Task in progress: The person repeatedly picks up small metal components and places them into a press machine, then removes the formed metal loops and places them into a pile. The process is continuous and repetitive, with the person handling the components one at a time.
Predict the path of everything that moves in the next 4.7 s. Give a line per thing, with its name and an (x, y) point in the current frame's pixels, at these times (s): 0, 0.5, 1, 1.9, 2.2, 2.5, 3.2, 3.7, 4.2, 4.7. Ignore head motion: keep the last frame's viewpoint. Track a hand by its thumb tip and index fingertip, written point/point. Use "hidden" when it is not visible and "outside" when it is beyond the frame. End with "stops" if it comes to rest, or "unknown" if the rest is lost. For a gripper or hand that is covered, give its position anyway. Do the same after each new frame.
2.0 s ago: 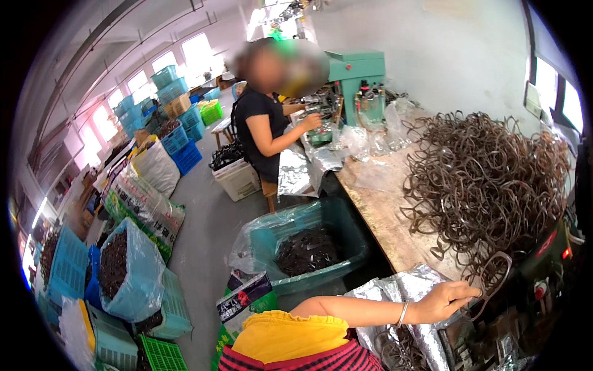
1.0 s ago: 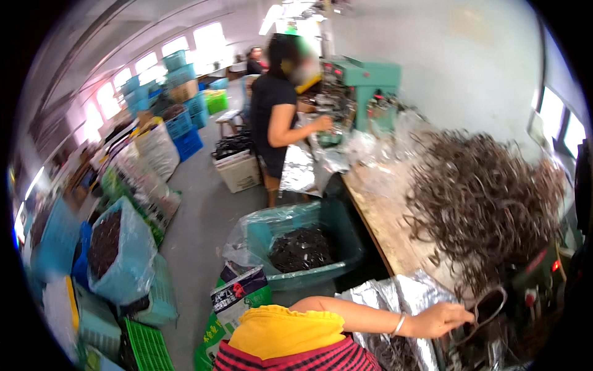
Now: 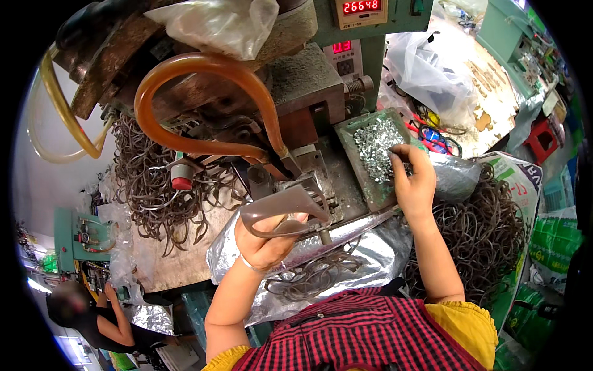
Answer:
brown eyeglass frame: (283, 211) (293, 206) (341, 182) (341, 182) (315, 182) (307, 184) hidden hidden hidden hidden
brown eyeglass frame: hidden hidden hidden (216, 222) (190, 208) (207, 219) (250, 186) (281, 193) hidden hidden
left hand: (291, 218)/(304, 216) (291, 217)/(307, 220) (226, 250)/(222, 245) (208, 214)/(205, 211) (188, 210)/(185, 199) (202, 218)/(197, 208) (268, 217)/(273, 211) (288, 214)/(296, 216) (230, 218)/(223, 207) (228, 189)/(230, 189)
right hand: (397, 157)/(398, 149) (402, 141)/(402, 137) (388, 154)/(386, 143) (424, 192)/(424, 184) (328, 159)/(335, 131) (321, 172)/(328, 140) (376, 166)/(376, 144) (388, 144)/(395, 138) (412, 147)/(415, 131) (387, 161)/(387, 148)

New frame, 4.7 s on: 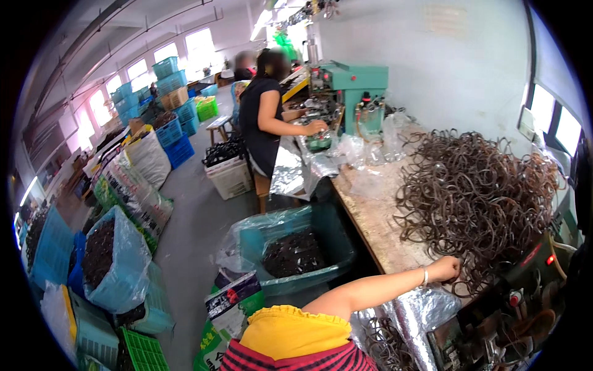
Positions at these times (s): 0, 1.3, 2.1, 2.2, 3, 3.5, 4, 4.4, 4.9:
brown eyeglass frame: hidden (475, 271) (480, 370) (481, 370) (501, 366) (492, 352) (457, 355) hidden hidden
brown eyeglass frame: hidden hidden hidden hidden hidden (431, 283) (522, 250) (496, 318) (485, 330)
left hand: (454, 272)/(453, 273) (488, 314)/(503, 315) (479, 352)/(491, 352) (479, 352)/(494, 353) (454, 241)/(452, 237) (424, 289)/(447, 267) (506, 283)/(520, 274) (481, 334)/(496, 338) (480, 340)/(487, 346)
right hand: outside outside/(501, 361) outside outside/(490, 367) outside (493, 359)/(505, 353) (502, 340)/(514, 334) outside/(498, 369) outside

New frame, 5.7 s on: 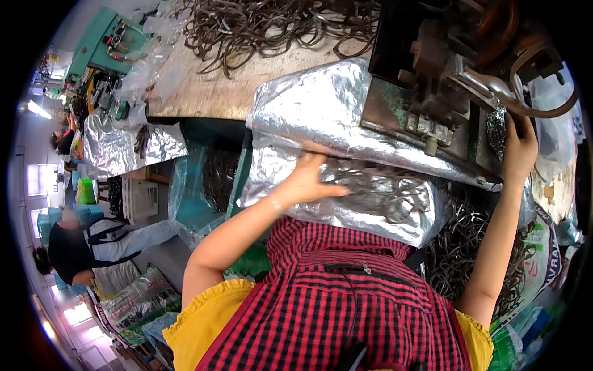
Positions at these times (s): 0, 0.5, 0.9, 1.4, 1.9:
brown eyeglass frame: (528, 85) (528, 85) (444, 69) (343, 181) (343, 181)
brown eyeglass frame: hidden hidden (324, 55) outside (252, 119)
bunch of brown eyeglass frames: (375, 190) (456, 253) hidden hidden hidden
left hand: (344, 195)/(330, 149) (432, 270)/(457, 251) (323, 50)/(327, 43) outside (304, 127)/(274, 102)
right hand: (511, 116)/(511, 109) (530, 161)/(530, 154) (483, 78)/(493, 60) (498, 98)/(510, 69) (360, 209)/(348, 191)

